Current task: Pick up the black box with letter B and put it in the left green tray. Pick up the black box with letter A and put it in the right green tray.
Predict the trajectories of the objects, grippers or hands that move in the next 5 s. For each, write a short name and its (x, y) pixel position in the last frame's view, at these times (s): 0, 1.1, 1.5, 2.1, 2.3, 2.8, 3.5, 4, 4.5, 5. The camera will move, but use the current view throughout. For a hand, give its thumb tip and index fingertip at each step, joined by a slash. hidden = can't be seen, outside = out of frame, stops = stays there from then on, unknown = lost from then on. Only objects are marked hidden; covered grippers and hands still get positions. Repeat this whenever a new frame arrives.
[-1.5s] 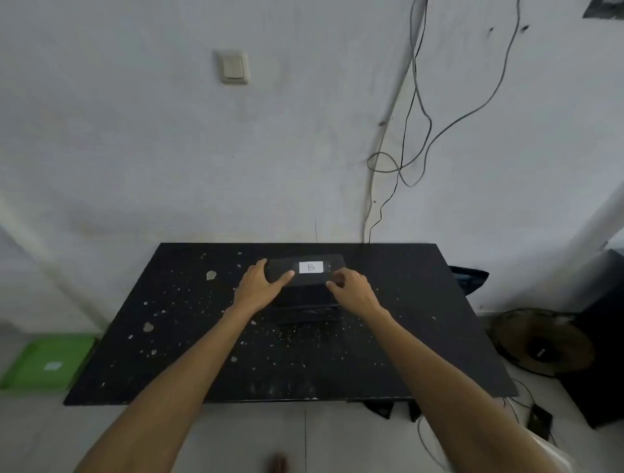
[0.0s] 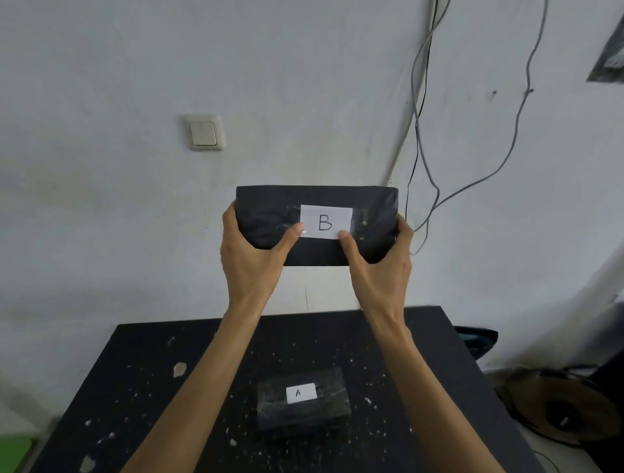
black box labeled B: (317, 224) (133, 340) outside outside outside outside outside outside outside outside
left hand: (301, 224)/(246, 196) (87, 369)/outside outside outside outside outside outside outside outside outside
right hand: (343, 232)/(390, 212) (146, 350)/(186, 301) outside/(8, 384) outside outside outside outside outside outside outside

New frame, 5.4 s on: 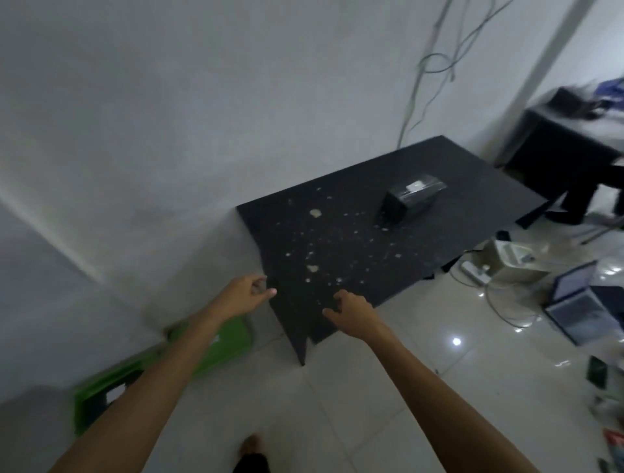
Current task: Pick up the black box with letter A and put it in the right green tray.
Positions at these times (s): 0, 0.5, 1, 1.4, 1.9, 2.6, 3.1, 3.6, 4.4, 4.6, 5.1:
black box labeled A: (414, 196) (414, 196) (414, 196) (407, 198) (406, 145) (456, 8) (433, 31) (340, 149) (224, 303) (209, 320) (200, 333)
left hand: (272, 296)/(263, 286) (393, 252)/(382, 248) (412, 196)/(389, 204) (411, 180)/(386, 198) (424, 123)/(395, 138) outside (459, 11)/(424, 16) (357, 134)/(327, 150) (216, 300)/(170, 312) (200, 316)/(165, 320) (178, 329)/(163, 329)
right hand: (323, 309)/(335, 298) (415, 275)/(417, 276) (443, 205)/(442, 207) (435, 173)/(441, 168) (431, 123)/(436, 114) outside (475, 11)/outside (374, 123)/(368, 101) (240, 277)/(241, 253) (220, 296)/(222, 273) (202, 319)/(210, 301)

